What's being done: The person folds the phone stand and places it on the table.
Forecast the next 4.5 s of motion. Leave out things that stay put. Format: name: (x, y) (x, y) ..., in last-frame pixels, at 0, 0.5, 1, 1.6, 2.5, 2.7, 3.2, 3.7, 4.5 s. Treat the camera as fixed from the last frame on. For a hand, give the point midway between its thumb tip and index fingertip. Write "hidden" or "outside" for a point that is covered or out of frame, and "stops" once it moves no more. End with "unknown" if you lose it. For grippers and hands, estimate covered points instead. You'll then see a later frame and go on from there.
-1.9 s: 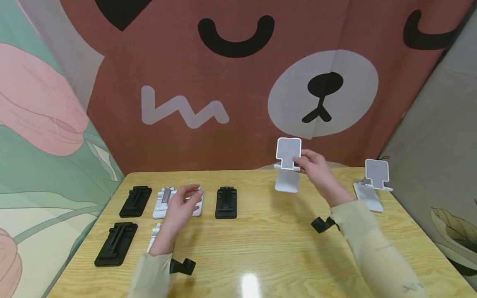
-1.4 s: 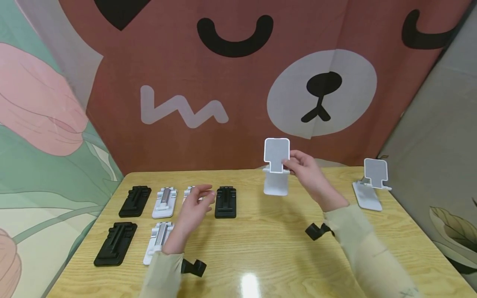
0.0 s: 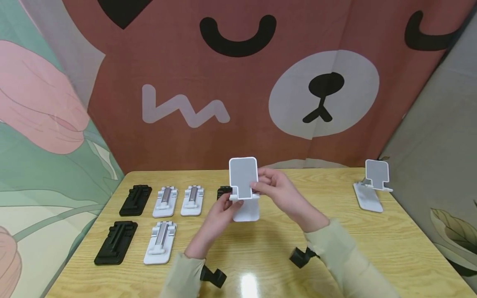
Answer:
white folding phone stand: (244, 190) (242, 191) (243, 191) (245, 190) (247, 194) (247, 196) (248, 198) stops
right hand: (252, 181) (248, 182) (249, 179) (247, 177) (249, 177) (250, 176) (259, 159) (255, 165) (256, 175)

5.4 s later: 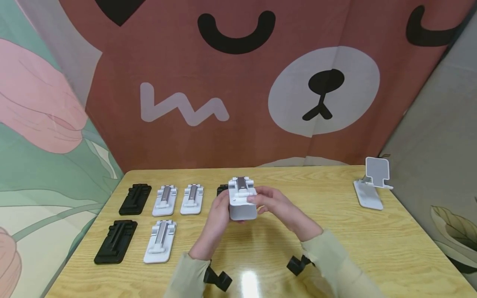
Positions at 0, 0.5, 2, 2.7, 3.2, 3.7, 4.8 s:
white folding phone stand: (242, 199) (242, 199) (242, 200) (231, 199) (223, 205) (213, 214) (201, 236)
left hand: (236, 191) (237, 189) (238, 194) (226, 194) (219, 201) (206, 209) (196, 230)
right hand: (251, 196) (251, 196) (248, 205) (265, 190) (299, 175) (332, 166) (393, 173)

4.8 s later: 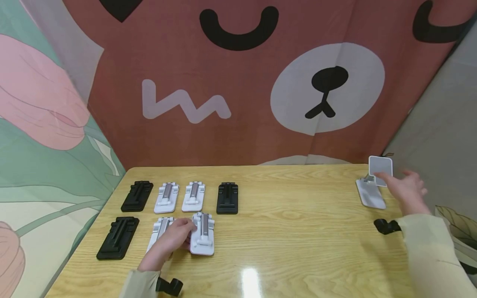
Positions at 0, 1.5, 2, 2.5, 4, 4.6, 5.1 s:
white folding phone stand: (376, 181) (372, 181) (371, 183) (368, 182) (347, 174) (331, 172) (318, 173)
left hand: (198, 227) (195, 233) (194, 233) (192, 226) (204, 196) (209, 193) (216, 194)
right hand: (396, 172) (383, 177) (376, 178) (373, 173) (356, 161) (340, 158) (327, 159)

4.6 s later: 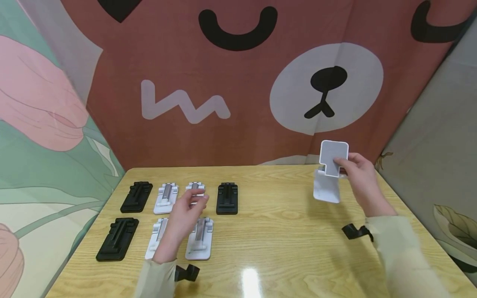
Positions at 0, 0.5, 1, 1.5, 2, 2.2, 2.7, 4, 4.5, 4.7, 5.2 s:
white folding phone stand: (330, 171) (317, 173) (301, 179) (286, 184) (276, 186) (273, 186) (265, 188) (252, 198) stops
left hand: (209, 193) (216, 194) (222, 196) (225, 198) (232, 199) (236, 201) (244, 203) (250, 202) stops
right hand: (339, 157) (326, 159) (308, 164) (293, 169) (283, 171) (279, 171) (271, 173) (257, 184) (257, 181) (255, 178) (252, 181)

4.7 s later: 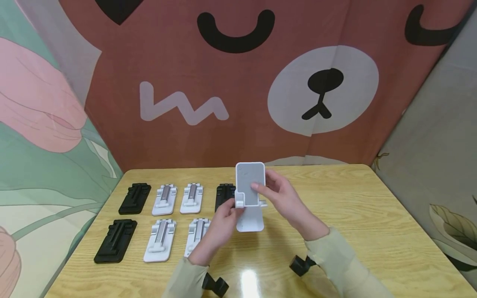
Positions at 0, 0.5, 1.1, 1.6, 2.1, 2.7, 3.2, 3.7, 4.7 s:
white folding phone stand: (250, 197) (252, 199) (254, 198) (254, 199) (252, 200) (250, 199) (249, 200) (242, 201) (239, 200)
left hand: (247, 204) (250, 205) (251, 207) (252, 208) (250, 206) (249, 205) (247, 204) (240, 198) (231, 193)
right hand: (254, 179) (250, 181) (252, 179) (252, 179) (249, 179) (257, 161) (256, 164) (252, 176) (248, 199)

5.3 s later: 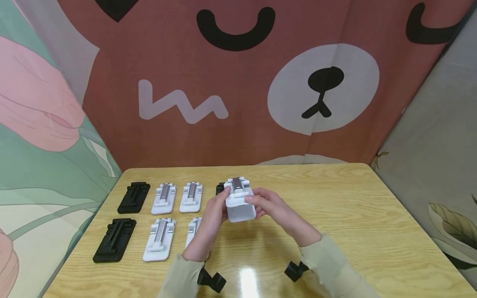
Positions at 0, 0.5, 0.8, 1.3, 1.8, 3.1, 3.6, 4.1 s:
white folding phone stand: (239, 199) (239, 199) (240, 201) (240, 201) (240, 202) (231, 214) (231, 230) (232, 235)
left hand: (234, 190) (235, 191) (235, 193) (235, 195) (236, 196) (228, 210) (228, 223) (230, 230)
right hand: (248, 197) (248, 199) (247, 201) (247, 205) (247, 208) (266, 184) (273, 178) (276, 177)

